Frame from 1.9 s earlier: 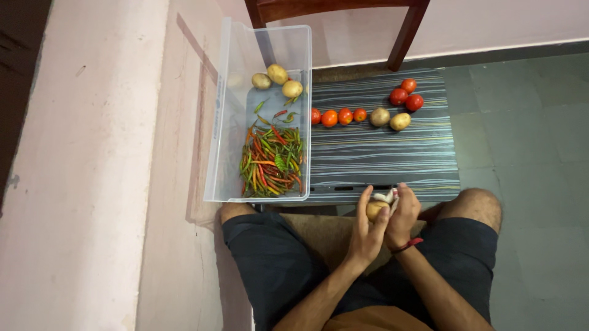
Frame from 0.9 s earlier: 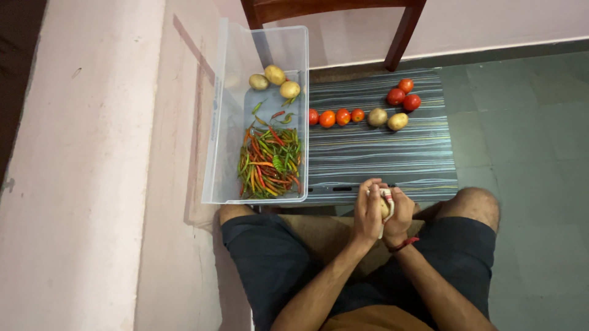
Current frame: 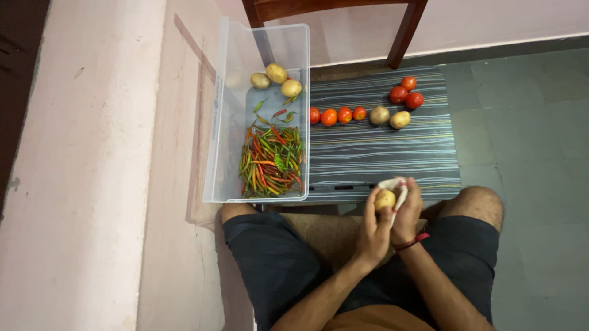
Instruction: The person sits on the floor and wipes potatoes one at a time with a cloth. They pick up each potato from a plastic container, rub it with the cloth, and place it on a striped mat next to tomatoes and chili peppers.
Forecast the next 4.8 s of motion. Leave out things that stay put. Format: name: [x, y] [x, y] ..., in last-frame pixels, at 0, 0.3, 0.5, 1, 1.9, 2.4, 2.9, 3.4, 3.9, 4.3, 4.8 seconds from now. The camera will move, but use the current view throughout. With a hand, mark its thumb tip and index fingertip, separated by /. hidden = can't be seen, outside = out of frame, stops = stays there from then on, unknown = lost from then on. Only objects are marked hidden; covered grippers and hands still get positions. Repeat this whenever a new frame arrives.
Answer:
white cloth with red stripes: [397, 190] [372, 192] [367, 194] [365, 201] [382, 206] [370, 205] [360, 189] [370, 196] [370, 205] [367, 189] [393, 195]
yellow-brown potato: [385, 200] [358, 190] [354, 191] [356, 193] [359, 197] hidden hidden hidden hidden [382, 205] [388, 208]
left hand: [386, 208]/[382, 186] [357, 195]/[357, 183] [354, 193]/[355, 182] [346, 191]/[359, 182] [377, 211]/[364, 184] [377, 213]/[368, 191] [364, 202]/[364, 187] [361, 203]/[384, 202] [378, 218]/[392, 208] [379, 221]/[373, 191] [393, 220]/[391, 198]
right hand: [415, 179]/[397, 180] [384, 190]/[375, 180] [375, 197]/[364, 182] [374, 191]/[375, 170] [389, 183]/[386, 174] [380, 184]/[386, 163] [360, 223]/[363, 184] [374, 219]/[371, 210] [403, 201]/[385, 212] [393, 195]/[383, 195] [436, 180]/[414, 195]

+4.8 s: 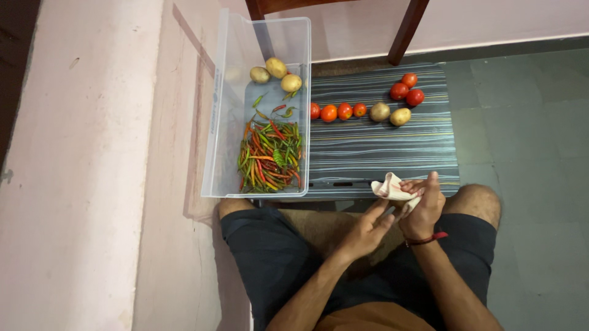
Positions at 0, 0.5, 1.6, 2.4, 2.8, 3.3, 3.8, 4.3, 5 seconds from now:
white cloth with red stripes: [394, 191] [404, 199] [392, 200] [373, 199] [391, 198] [386, 195] [364, 193] [380, 199] [367, 196]
yellow-brown potato: [389, 204] [394, 207] [385, 211] [369, 209] [389, 211] [381, 205] [385, 212] [383, 214] [379, 213]
left hand: [394, 216]/[392, 194] [390, 217]/[385, 196] [392, 216]/[383, 197] [383, 208]/[365, 201] [391, 222]/[391, 202] [390, 219]/[382, 192] [387, 218]/[391, 197] [387, 218]/[388, 197] [383, 216]/[397, 204]
right hand: [438, 177]/[415, 192] [433, 174]/[419, 194] [421, 183]/[405, 200] [391, 188]/[365, 190] [408, 187]/[385, 187] [404, 186]/[384, 182] [392, 193]/[375, 194] [396, 184]/[376, 186] [393, 186]/[376, 190]

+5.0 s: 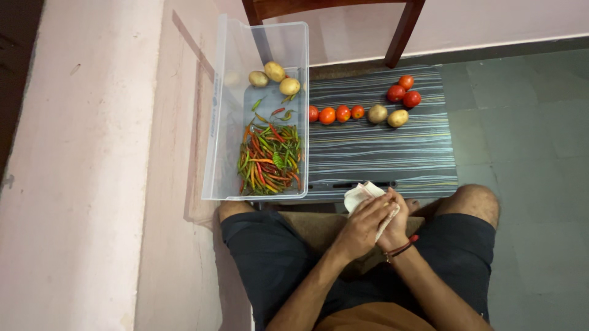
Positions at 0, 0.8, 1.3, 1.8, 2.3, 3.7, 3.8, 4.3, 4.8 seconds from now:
white cloth with red stripes: [366, 198] [382, 202] [367, 204] [382, 199] [380, 194] [369, 201] [371, 200] [385, 203] [390, 201]
yellow-brown potato: [378, 214] [374, 214] [370, 214] [379, 216] [379, 208] [363, 196] [366, 194] [372, 200] [381, 204]
left hand: [382, 217]/[396, 204] [374, 219]/[367, 188] [378, 216]/[371, 188] [387, 224]/[388, 204] [376, 222]/[373, 194] [370, 207]/[357, 179] [368, 208]/[361, 177] [383, 206]/[361, 174] [392, 211]/[372, 180]
right hand: [392, 187]/[375, 191] [390, 184]/[368, 187] [378, 190]/[366, 193] [394, 185]/[376, 188] [399, 189]/[377, 184] [381, 210]/[368, 186] [383, 205]/[371, 185] [393, 191]/[375, 188] [400, 187]/[385, 186]

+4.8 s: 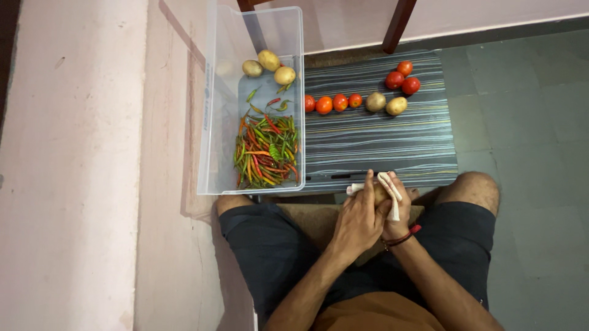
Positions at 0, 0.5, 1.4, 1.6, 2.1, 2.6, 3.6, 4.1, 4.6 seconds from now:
white cloth with red stripes: [387, 191] [385, 188] [385, 197] [392, 193] [406, 199] [401, 205] [396, 201] stops
yellow-brown potato: [378, 194] [375, 195] [372, 204] [373, 202] [369, 194] [359, 136] [415, 110] [422, 98] [422, 94]
left hand: [389, 202]/[368, 171] [383, 203]/[368, 176] [379, 201]/[358, 171] [385, 208]/[359, 177] [380, 201]/[365, 174] [367, 146]/[356, 124] [409, 119]/[416, 100] [427, 105]/[418, 85] [418, 103]/[423, 81]
right hand: [397, 176]/[382, 177] [397, 176]/[381, 179] [395, 180]/[374, 188] [405, 174]/[389, 180] [416, 175]/[411, 189] [419, 187]/[404, 187] [417, 181]/[400, 181] stops

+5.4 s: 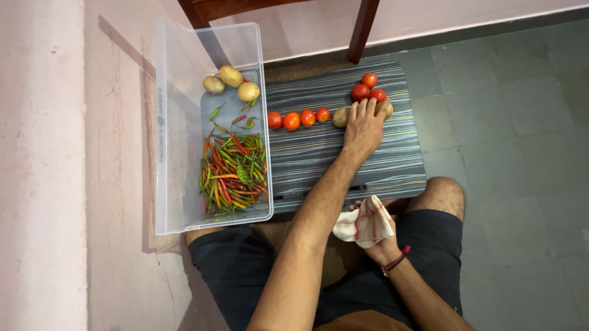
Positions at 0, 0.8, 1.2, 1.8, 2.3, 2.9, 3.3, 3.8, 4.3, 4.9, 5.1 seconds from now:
white cloth with red stripes: [364, 222] [364, 221] [354, 225] [353, 226] [351, 226] [352, 224] [360, 227] [355, 215] [348, 209] stops
yellow-brown potato: [384, 110] [376, 121] stops
yellow potato: [248, 91] [248, 91] [248, 91] [248, 91] [249, 96] [231, 94] [252, 127] [350, 220] [346, 208] [346, 214] [346, 214]
left hand: [377, 121]/[387, 100] [329, 202]/[322, 177] [225, 162]/[215, 142] [245, 116]/[235, 92] [246, 100]/[247, 87] [239, 98]/[216, 83] [258, 134]/[238, 118] [357, 234]/[345, 205] [347, 230]/[339, 209] [343, 238]/[338, 213] [343, 239]/[339, 215]
right hand: [378, 202]/[361, 201] [392, 203]/[368, 199] [387, 207]/[362, 202] [391, 212]/[363, 202] [384, 211]/[362, 203] [378, 208]/[356, 202] [384, 208]/[355, 202] [370, 209]/[352, 202] [363, 197]/[349, 197] [361, 193]/[352, 199] [362, 192]/[354, 197]

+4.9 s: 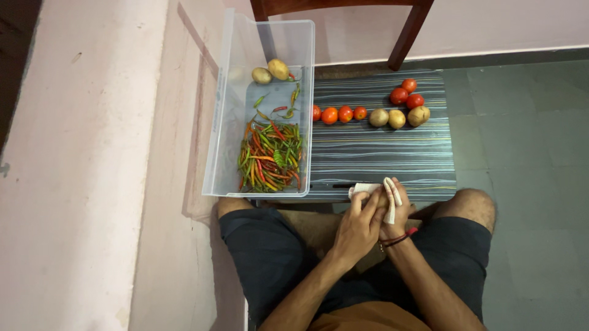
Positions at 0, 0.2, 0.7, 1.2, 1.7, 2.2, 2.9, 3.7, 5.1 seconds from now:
yellow potato: [380, 200] [380, 200] [384, 208] [368, 204] [383, 204] [378, 205] [376, 204] hidden [382, 200]
left hand: [383, 210]/[380, 189] [383, 211]/[380, 191] [385, 218]/[379, 197] [369, 206]/[362, 182] [382, 215]/[373, 194] [379, 210]/[371, 189] [377, 198]/[375, 182] [382, 181]/[368, 167] [381, 212]/[376, 194]
right hand: [398, 181]/[388, 185] [398, 181]/[390, 185] [403, 179]/[395, 176] [390, 184]/[374, 190] [400, 181]/[386, 183] [401, 180]/[383, 178] [403, 182]/[387, 185] [390, 183]/[379, 183] [405, 175]/[389, 175]

